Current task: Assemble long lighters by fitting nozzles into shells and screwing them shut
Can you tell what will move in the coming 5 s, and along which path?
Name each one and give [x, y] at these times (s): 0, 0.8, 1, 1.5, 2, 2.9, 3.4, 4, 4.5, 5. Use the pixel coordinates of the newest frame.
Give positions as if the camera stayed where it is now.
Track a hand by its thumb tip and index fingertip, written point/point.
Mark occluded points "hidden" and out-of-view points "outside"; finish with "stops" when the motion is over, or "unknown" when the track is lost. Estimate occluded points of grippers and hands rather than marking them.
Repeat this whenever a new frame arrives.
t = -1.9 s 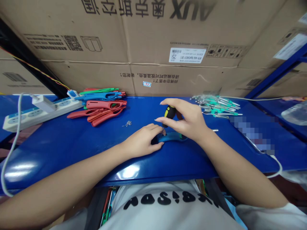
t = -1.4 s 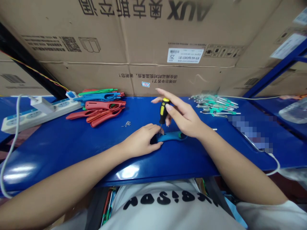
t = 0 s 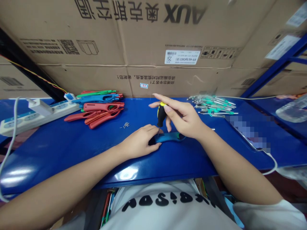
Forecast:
black and yellow screwdriver: [161, 115] [161, 115] [162, 116] [162, 115] [162, 118] [158, 119] [159, 118] [174, 110] [236, 91] [247, 92]
blue long lighter: [171, 137] [171, 136] [172, 136] [173, 136] [173, 136] [168, 137] [167, 138] [164, 132] [154, 104] [155, 99]
left hand: [160, 143]/[164, 136] [161, 143]/[165, 135] [161, 144]/[165, 135] [161, 144]/[164, 135] [161, 143]/[164, 135] [162, 143]/[165, 135] [162, 143]/[165, 136] [152, 140]/[155, 134] [142, 110]/[143, 107] [144, 103]/[145, 99]
right hand: [164, 110]/[152, 101] [163, 112]/[152, 102] [162, 113]/[154, 103] [165, 108]/[154, 104] [160, 117]/[153, 109] [158, 117]/[150, 110] [155, 118]/[153, 113] [163, 106]/[172, 105] [225, 94]/[228, 95] [237, 94]/[240, 95]

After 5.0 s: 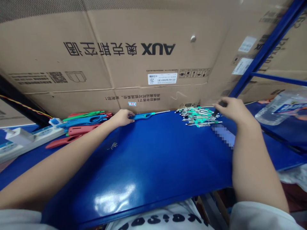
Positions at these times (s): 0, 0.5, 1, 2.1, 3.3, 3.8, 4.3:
black and yellow screwdriver: [222, 104] [226, 115] [218, 123] [179, 122] stops
left hand: [133, 121]/[134, 117] [131, 119]/[132, 114] [119, 115]/[118, 113] [92, 129]/[87, 122] [145, 153]/[143, 153] [141, 158]/[143, 144] [140, 150]/[143, 143]
right hand: [215, 106]/[217, 107] [219, 116]/[222, 119] [216, 120]/[221, 123] [180, 127]/[178, 123] [154, 154]/[149, 153] [162, 151]/[160, 149] [161, 149]/[162, 147]

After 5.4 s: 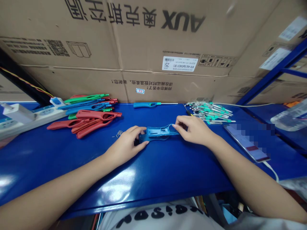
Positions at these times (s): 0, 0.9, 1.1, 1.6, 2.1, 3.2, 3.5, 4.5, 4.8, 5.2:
blue lighter shell half: [153, 137] [163, 144] [163, 144] [162, 144] [162, 144] [157, 143] [157, 143] [160, 142] [158, 154] [158, 152]
metal nozzle with wires and green collar: hidden hidden hidden hidden hidden [190, 104] [170, 123] [177, 140] [175, 141] [174, 142]
left hand: [148, 141]/[148, 131] [152, 152]/[157, 142] [151, 150]/[154, 143] [151, 150]/[154, 143] [149, 150]/[153, 144] [147, 143]/[150, 125] [147, 139]/[147, 119] [152, 141]/[157, 139] [152, 142]/[157, 140] [149, 155]/[154, 142]
right hand: [174, 127]/[179, 130] [203, 107]/[202, 109] [214, 111]/[219, 113] [216, 114]/[216, 113] [212, 116]/[212, 115] [195, 108]/[195, 107] [176, 127]/[173, 127] [180, 143]/[180, 142] [181, 143]/[181, 144] [178, 145]/[179, 146]

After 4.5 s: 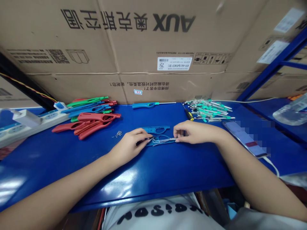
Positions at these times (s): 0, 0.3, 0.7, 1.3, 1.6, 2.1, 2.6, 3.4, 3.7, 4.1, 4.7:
blue lighter shell half: [157, 141] [155, 153] [155, 151] [155, 144] [154, 144] [153, 144] [155, 142] [153, 142] stops
metal nozzle with wires and green collar: [174, 139] [172, 139] [171, 141] [170, 143] [169, 142] [167, 143] [166, 143] [164, 142] [164, 144] stops
left hand: [149, 140]/[154, 138] [149, 141]/[154, 139] [147, 154]/[151, 141] [147, 151]/[150, 143] [147, 150]/[151, 143] [147, 150]/[151, 143] [155, 167]/[153, 155] [148, 144]/[153, 141] stops
right hand: [176, 141]/[177, 141] [178, 141]/[178, 142] [175, 143]/[175, 144] [175, 145]/[175, 146] [174, 144]/[175, 145] [168, 145]/[173, 144] [167, 144]/[173, 144] [167, 141]/[166, 143] [166, 143]/[168, 145] [167, 144]/[169, 146] [169, 143]/[169, 146]

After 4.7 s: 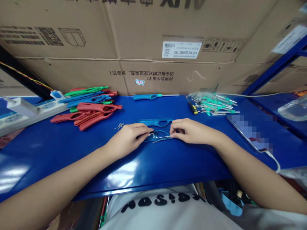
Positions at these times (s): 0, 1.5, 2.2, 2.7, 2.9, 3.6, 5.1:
metal nozzle with wires and green collar: [169, 137] [163, 140] [164, 139] [163, 138] [164, 139] [166, 137] [164, 139]
left hand: [150, 134]/[155, 132] [153, 142]/[161, 131] [153, 143]/[161, 134] [151, 143]/[160, 131] [151, 143]/[160, 132] [148, 143]/[159, 140] [147, 144]/[158, 142]
right hand: [172, 135]/[172, 138] [164, 138]/[163, 136] [164, 135]/[167, 137] [164, 145]/[157, 139] [167, 145]/[158, 137] [169, 136]/[167, 137] [166, 142]/[165, 141]

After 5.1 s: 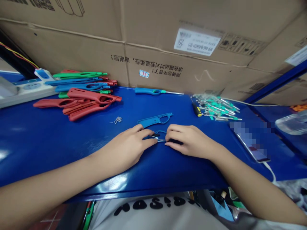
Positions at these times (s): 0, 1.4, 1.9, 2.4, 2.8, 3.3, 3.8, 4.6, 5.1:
metal nozzle with wires and green collar: [165, 141] [184, 135] [182, 136] [182, 138] [180, 138] [177, 138] [166, 140] [162, 142] hidden
small green plastic trigger: hidden [221, 108] [183, 125] [179, 125] [176, 127] [168, 130] [161, 136] [159, 137] [158, 138]
left hand: [146, 144]/[158, 142] [153, 145]/[161, 143] [156, 143]/[157, 143] [156, 141]/[157, 139] [157, 140]/[158, 141] [158, 145]/[155, 144] [154, 143]/[156, 135] [152, 143]/[154, 137] [152, 143]/[158, 134]
right hand: [168, 144]/[166, 142] [212, 109]/[215, 111] [184, 120]/[183, 121] [182, 128]/[185, 128] [180, 130]/[182, 130] [174, 133]/[173, 134] [167, 138]/[166, 139] [165, 140]/[164, 142] [166, 141]/[165, 142]

